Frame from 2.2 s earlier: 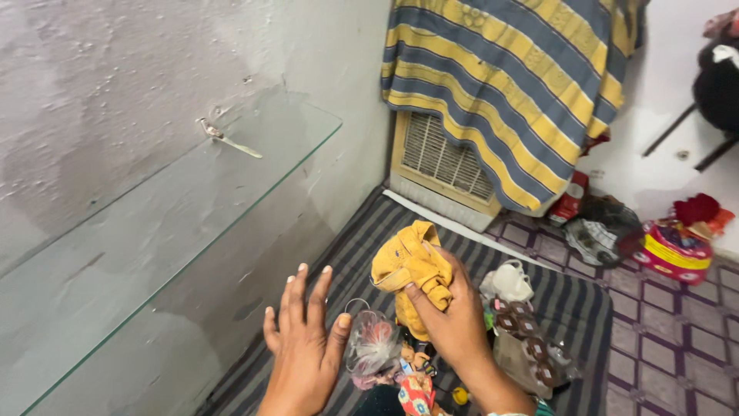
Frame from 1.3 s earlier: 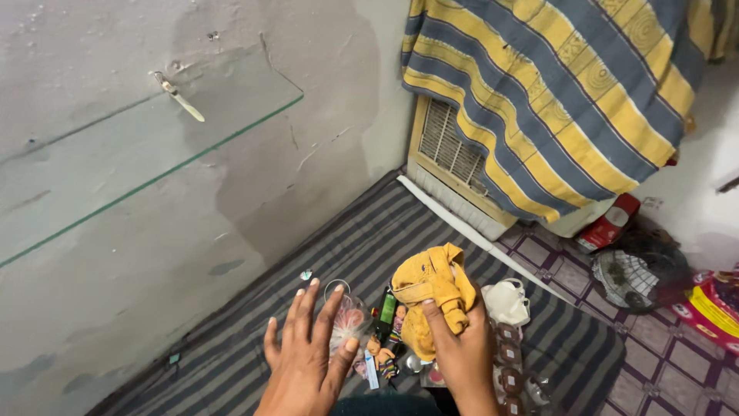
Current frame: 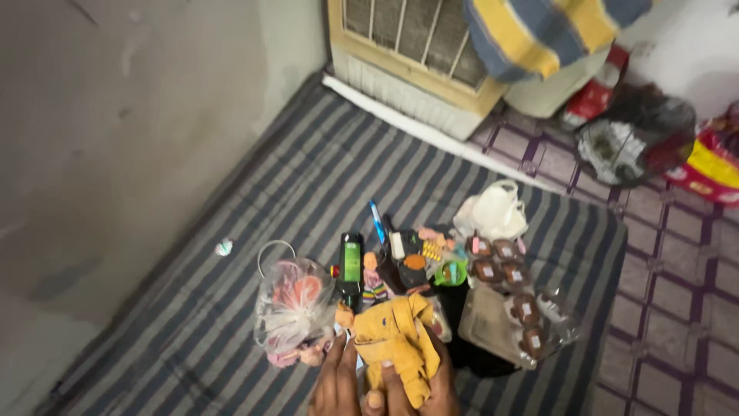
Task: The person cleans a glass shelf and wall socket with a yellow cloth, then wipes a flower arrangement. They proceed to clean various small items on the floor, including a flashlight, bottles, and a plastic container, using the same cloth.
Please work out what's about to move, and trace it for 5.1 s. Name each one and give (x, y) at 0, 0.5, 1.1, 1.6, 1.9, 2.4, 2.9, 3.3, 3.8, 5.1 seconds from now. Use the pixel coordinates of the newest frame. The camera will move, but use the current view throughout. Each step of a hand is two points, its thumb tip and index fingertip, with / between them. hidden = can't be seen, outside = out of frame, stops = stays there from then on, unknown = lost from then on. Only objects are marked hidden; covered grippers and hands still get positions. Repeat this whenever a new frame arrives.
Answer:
yellow cloth: (396, 342) (406, 338) (429, 334) (397, 315) (396, 312) (378, 264) (371, 288) (353, 299) (367, 281) (405, 278)
clear dotted water bottle with silver lid and strap: (404, 321) (404, 321) (404, 321) (371, 313) (364, 312) (343, 257) (342, 298) (325, 292) (331, 283) (361, 318)
left hand: (372, 380)/(349, 336) (385, 363)/(370, 329) (403, 346)/(395, 302) (372, 325)/(372, 294) (374, 323)/(364, 294) (365, 262)/(344, 237) (344, 283)/(343, 257) (336, 277)/(323, 257) (336, 288)/(324, 251) (350, 306)/(382, 302)
right hand: (393, 346)/(422, 311) (398, 353)/(422, 329) (423, 335)/(446, 329) (393, 318)/(405, 305) (392, 315)/(401, 299) (365, 284)/(383, 250) (351, 321)/(347, 261) (332, 328)/(357, 287) (345, 312)/(360, 265) (400, 275)/(391, 256)

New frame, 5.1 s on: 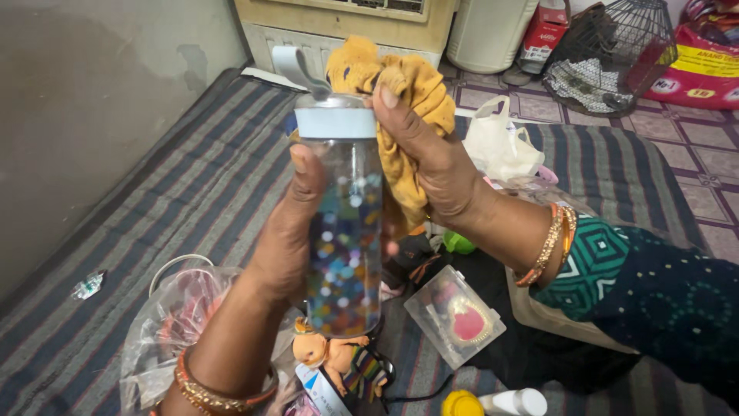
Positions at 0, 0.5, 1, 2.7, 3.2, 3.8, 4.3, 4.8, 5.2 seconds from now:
yellow cloth: (406, 121) (401, 134) (302, 168) (332, 224) (312, 223) (229, 215) (332, 184) (332, 221) (335, 260)
clear dotted water bottle with silver lid and strap: (342, 220) (337, 244) (221, 155) (191, 182) (163, 199) (97, 238) (302, 216) (317, 247) (311, 273)
left hand: (290, 153)/(380, 190) (291, 160)/(376, 210) (231, 131)/(226, 126) (254, 150)/(169, 130) unknown
right hand: (390, 101)/(366, 91) (369, 109)/(345, 103) (285, 222)/(307, 161) (295, 180)/(297, 199) unknown

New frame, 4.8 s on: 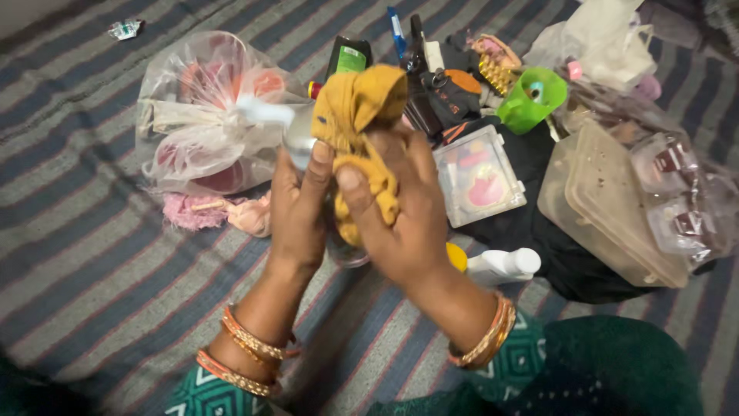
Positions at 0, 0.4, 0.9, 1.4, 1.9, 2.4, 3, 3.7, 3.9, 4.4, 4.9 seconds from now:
yellow cloth: (361, 139) (348, 189) (362, 198) (348, 237) (280, 254) (344, 234) (445, 252) (429, 239) (424, 227) (403, 255) (389, 225)
clear dotted water bottle with silver lid and strap: (323, 173) (305, 195) (304, 217) (311, 231) (238, 240) (232, 259) stops
small yellow jar: (455, 258) (455, 258) (455, 258) (455, 258) (455, 258) (455, 258) (427, 262) (397, 266) (369, 235) (370, 233) (346, 216)
left hand: (321, 151)/(329, 125) (319, 190)/(308, 166) (299, 197)/(258, 174) (300, 201)/(262, 178) (226, 203)/(169, 193) (312, 215)/(308, 191) (444, 309)/(423, 228) (411, 283)/(399, 242) (385, 223)/(368, 218) (396, 210)/(383, 218) (359, 199)/(364, 202)
right hand: (348, 175)/(367, 131) (343, 203)/(355, 171) (362, 193)/(362, 169) (348, 221)/(338, 196) (274, 255)/(286, 220) (334, 226)/(327, 199) (439, 221)/(455, 196) (435, 204)/(438, 182) (438, 194)/(426, 172) (414, 206)/(391, 197) (399, 217)/(398, 196)

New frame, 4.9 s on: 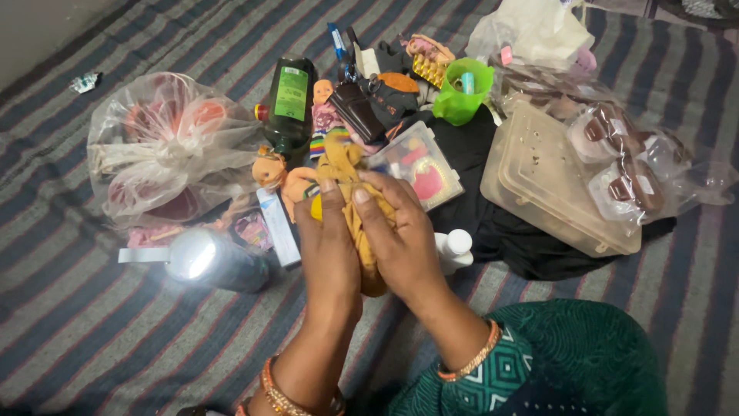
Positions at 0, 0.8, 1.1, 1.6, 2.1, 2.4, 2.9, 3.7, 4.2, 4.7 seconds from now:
yellow cloth: (356, 206) (352, 224) (366, 244) (351, 219) (369, 205) (376, 216) (362, 210) (367, 226) (320, 190) (355, 216)
small yellow jar: (321, 208) (338, 201) (358, 214) (343, 195) (355, 194) (368, 189) (355, 192) (340, 207) (330, 235) (344, 239)
left hand: (324, 187)/(334, 191) (330, 206)/(326, 184) (340, 218)/(353, 195) (311, 199)/(320, 190) (349, 206)/(340, 179) (346, 209)/(353, 178) (336, 199)/(348, 174) (348, 224)/(323, 175) (356, 253)/(330, 203) (367, 264)/(341, 212)
right hand: (361, 196)/(361, 179) (360, 212)/(364, 177) (376, 198)/(358, 183) (358, 208)/(370, 175) (377, 197)/(381, 166) (399, 178)/(385, 159) (372, 181)/(367, 163) (361, 195)/(356, 178) (330, 219)/(335, 188) (349, 200)/(352, 189)

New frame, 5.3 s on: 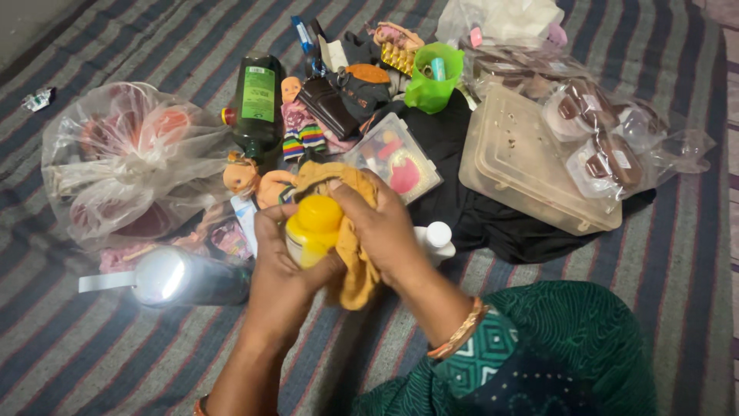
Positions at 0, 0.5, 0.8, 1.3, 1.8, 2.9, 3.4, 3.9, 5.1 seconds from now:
yellow cloth: (346, 231) (326, 225) (300, 197) (334, 230) (322, 232) (348, 304) (345, 236) (252, 232) (167, 263)
small yellow jar: (313, 229) (293, 210) (275, 217) (299, 220) (287, 236) (306, 261) (300, 236) (149, 247) (74, 289)
left hand: (337, 257)/(302, 211) (297, 222)/(289, 197) (286, 217)/(286, 189) (278, 222)/(285, 186) (276, 221)/(280, 193) (328, 245)/(301, 227) (332, 242)/(295, 200) (202, 246)/(157, 212) (122, 269)/(80, 259)
right hand: (335, 184)/(326, 176) (328, 194)/(316, 186) (304, 215)/(316, 190) (326, 192)/(315, 183) (313, 210)/(306, 200) (329, 234)/(305, 231) (335, 200)/(329, 194) (248, 253)/(261, 212) (175, 302)/(171, 247)

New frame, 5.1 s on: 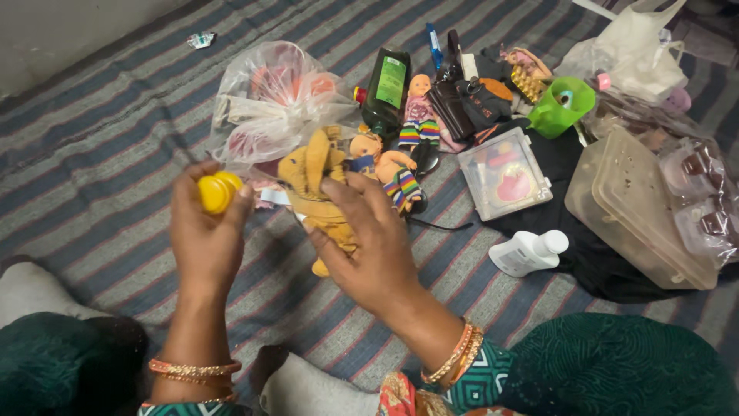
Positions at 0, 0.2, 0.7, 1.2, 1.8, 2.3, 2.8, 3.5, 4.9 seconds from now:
yellow cloth: (318, 194) (298, 186) (301, 189) (453, 184) (508, 235) (505, 228) (549, 197) (563, 196) (472, 176)
small yellow jar: (219, 192) (257, 217) (281, 239) stops
small white plastic bottle: (528, 253) (528, 253) (528, 253) (528, 253) hidden hidden (466, 232) (451, 227) (445, 195)
left hand: (249, 189)/(219, 169) (278, 219)/(254, 192) (283, 239)/(264, 204) (399, 194)/(392, 143) (503, 285)/(491, 218) (499, 255)/(459, 204) (462, 240)/(455, 179) (447, 254)/(473, 220) (434, 191)/(444, 180)
right hand: (311, 230)/(327, 182) (300, 232)/(303, 182) (306, 226)/(311, 180) (448, 186)/(468, 153) (507, 213)/(515, 200) (522, 197)/(506, 188) (614, 181)/(587, 157) (645, 182)/(623, 162) (467, 193)/(481, 174)

